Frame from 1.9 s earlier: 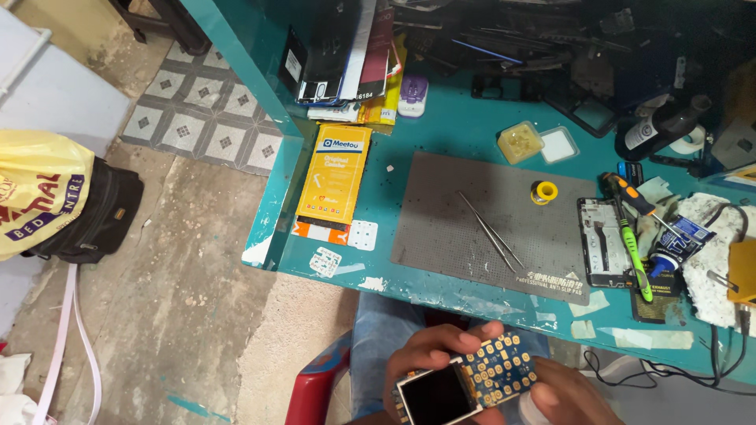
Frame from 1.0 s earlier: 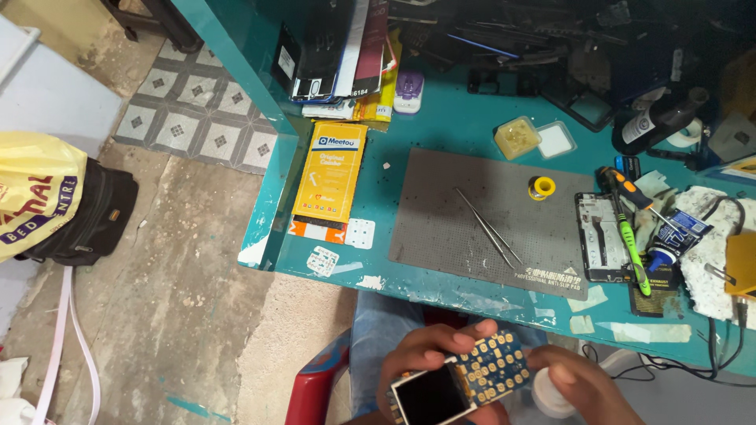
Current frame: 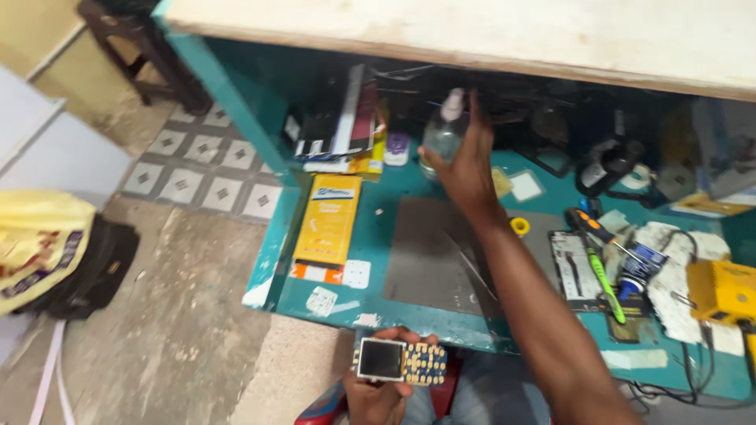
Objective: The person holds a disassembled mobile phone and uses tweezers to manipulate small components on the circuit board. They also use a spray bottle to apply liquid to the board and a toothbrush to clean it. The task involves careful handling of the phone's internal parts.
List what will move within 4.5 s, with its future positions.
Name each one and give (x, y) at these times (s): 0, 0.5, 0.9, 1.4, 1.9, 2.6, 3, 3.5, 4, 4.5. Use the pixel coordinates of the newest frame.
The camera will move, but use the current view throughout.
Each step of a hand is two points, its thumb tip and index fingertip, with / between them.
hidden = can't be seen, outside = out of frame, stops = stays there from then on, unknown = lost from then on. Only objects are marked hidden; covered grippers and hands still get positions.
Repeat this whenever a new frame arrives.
phone circuit board with screen: (400, 361) (436, 357) (448, 347) (450, 338) (463, 339) (465, 338) (463, 337) (465, 333) stops
green and black toothbrush: (601, 275) (588, 291) (577, 304) (563, 320) (541, 312) (548, 297) (529, 310) (545, 299) (546, 295) (541, 307)
left hand: (411, 391)/(395, 338) (439, 377)/(438, 327) (448, 369)/(450, 316) (446, 353)/(457, 306) (457, 360)/(469, 312) (468, 354)/(470, 313) (466, 339)/(472, 312) (448, 343)/(474, 308) (450, 333)/(474, 300) (459, 341)/(475, 306)
right hand: (423, 158)/(470, 107) (579, 243)/(588, 242) (598, 253)/(608, 257) (540, 329)/(521, 310) (491, 344)/(505, 313) (481, 346)/(501, 326) (477, 364)/(490, 340) (488, 355)/(501, 333) (483, 344)/(498, 320) (478, 352)/(495, 328)

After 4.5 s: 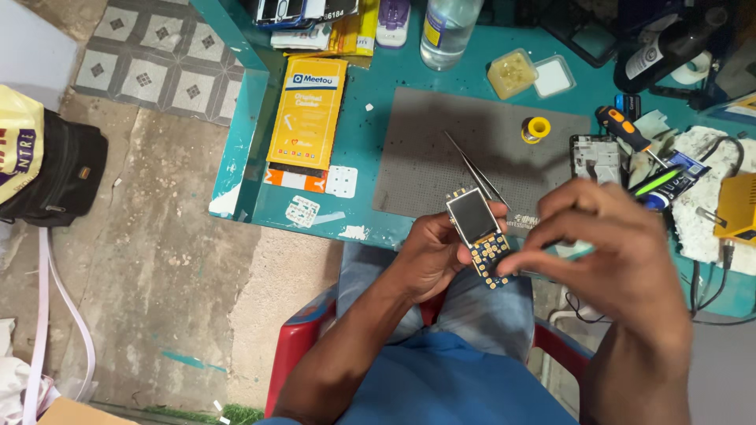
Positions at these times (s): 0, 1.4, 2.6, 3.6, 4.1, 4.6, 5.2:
green and black toothbrush: (594, 216) (573, 229) (601, 225) (604, 219) (577, 236) (589, 209) (583, 222)
left hand: (474, 250)/(496, 210) (474, 244)/(489, 210) (470, 251)/(483, 214) (459, 250)/(482, 210) (466, 253)/(483, 214) (471, 250)/(482, 212) (461, 249)/(483, 210)
right hand: (499, 265)/(525, 239) (486, 264)/(512, 245) (510, 279)/(534, 254) (516, 260)/(543, 244) (488, 274)/(515, 255) (490, 254)/(517, 237) (489, 253)/(517, 237)

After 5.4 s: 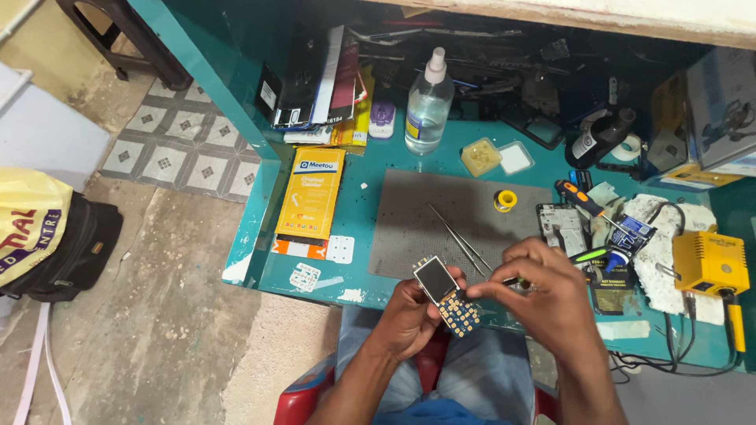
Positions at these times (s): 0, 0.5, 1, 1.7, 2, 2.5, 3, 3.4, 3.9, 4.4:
green and black toothbrush: (534, 273) (532, 286) (519, 292) (514, 288) (520, 286) (534, 282) (537, 278) (509, 277) (517, 263) (535, 261)
left hand: (439, 308)/(456, 275) (436, 304)/(450, 271) (430, 303)/(452, 272) (451, 308)/(456, 277) (451, 312)/(458, 279) (430, 316)/(455, 283) (427, 316)/(454, 285) (428, 311)/(454, 286) stops
right hand: (466, 303)/(488, 291) (471, 322)/(489, 304) (458, 325)/(475, 305) (455, 316)/(473, 300) (459, 318)/(476, 299) (470, 312)/(490, 293) (481, 318)/(501, 295) (464, 349)/(475, 322) (468, 333)/(475, 306) (480, 312)/(490, 292)

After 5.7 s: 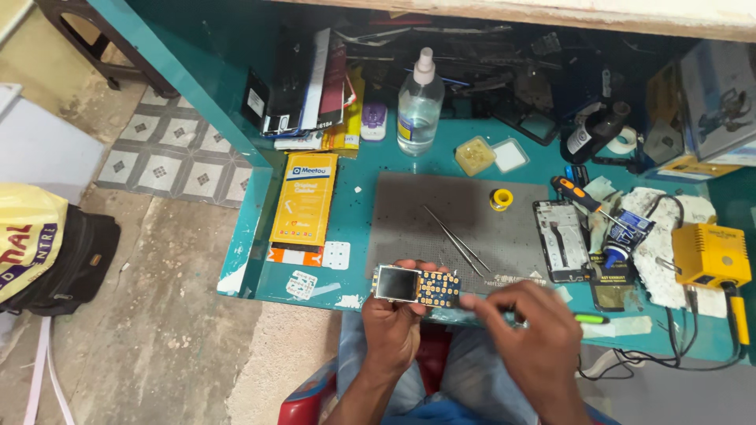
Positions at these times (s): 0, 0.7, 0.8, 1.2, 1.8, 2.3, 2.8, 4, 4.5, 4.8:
phone circuit board with screen: (416, 286) (423, 291) (422, 289) (423, 290) (430, 289) (432, 296) (434, 295) (436, 297) (430, 299) (430, 313)
green and black toothbrush: (532, 313) (534, 299) (526, 315) (521, 316) (521, 316) (520, 316) (520, 309) (523, 313) (546, 279) (535, 309)
left hand: (425, 304)/(415, 266) (436, 309)/(425, 276) (434, 305)/(425, 278) (436, 307)/(425, 275) (436, 300)/(433, 275) (442, 311)/(429, 273) (443, 312)/(433, 272) (443, 308)/(436, 278) (436, 313)/(436, 280) (429, 329)/(438, 289)
right hand: (468, 298)/(489, 302) (472, 297)/(490, 296) (467, 309)/(484, 308) (464, 307)/(483, 306) (463, 307)/(485, 307) (460, 317)/(454, 309) (467, 306)/(471, 301) (462, 302)/(477, 300) (486, 289)/(499, 287) (490, 325)/(503, 314)

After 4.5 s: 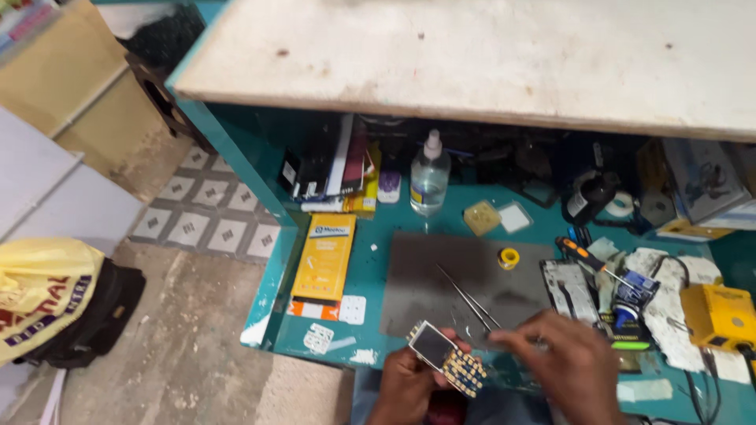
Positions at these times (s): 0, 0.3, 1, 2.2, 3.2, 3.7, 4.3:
phone circuit board with screen: (448, 358) (448, 371) (457, 380) (455, 379) (449, 366) (448, 368) (454, 369)
green and black toothbrush: (561, 342) (552, 373) (509, 360) (517, 364) (526, 355) (534, 356) (526, 382)
left hand: (453, 373)/(453, 338) (446, 388)/(455, 348) (446, 390)/(466, 361) (459, 383)/(463, 357) (443, 381)/(455, 349) stops
right hand: (502, 350)/(515, 349) (508, 386)/(520, 376) (469, 395)/(478, 373) (467, 391)/(489, 370) (472, 390)/(494, 370) (479, 401)/(501, 374) (472, 410)/(495, 384)

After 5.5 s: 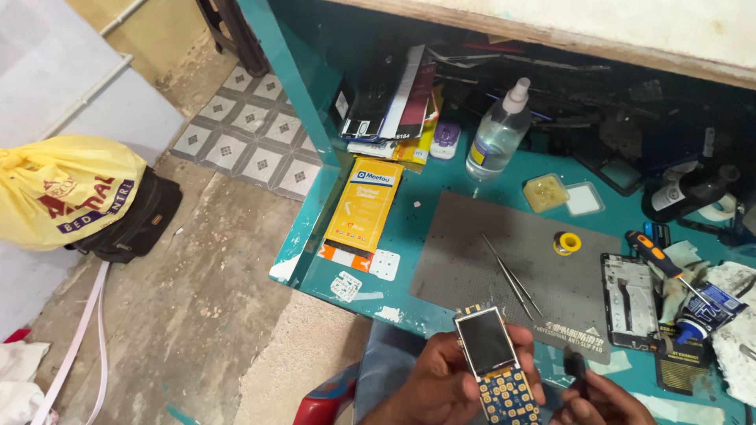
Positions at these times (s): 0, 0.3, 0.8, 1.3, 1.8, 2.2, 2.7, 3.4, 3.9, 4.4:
phone circuit board with screen: (495, 368) (488, 363) (486, 358) (488, 356) (479, 351) (482, 355) (475, 348) (472, 351) (456, 341) (456, 340)
green and black toothbrush: (582, 396) (562, 418) outside (549, 423) outside (565, 424) (559, 406) (555, 416) outside outside
left hand: (468, 385)/(523, 336) (464, 377)/(510, 329) (472, 381)/(503, 324) (494, 382)/(509, 330) (494, 393)/(506, 328) (493, 384)/(505, 334) (486, 375)/(496, 335) (485, 372)/(491, 332) (467, 369)/(477, 321) (463, 372)/(475, 319)
right hand: (582, 399)/(584, 373) (564, 410)/(562, 394) (539, 409)/(545, 397) (521, 410)/(542, 381) (524, 414)/(544, 388) (524, 417)/(527, 391) (516, 399)/(510, 386) (521, 400)/(505, 381) (544, 398)/(553, 375) (575, 417)/(577, 385)

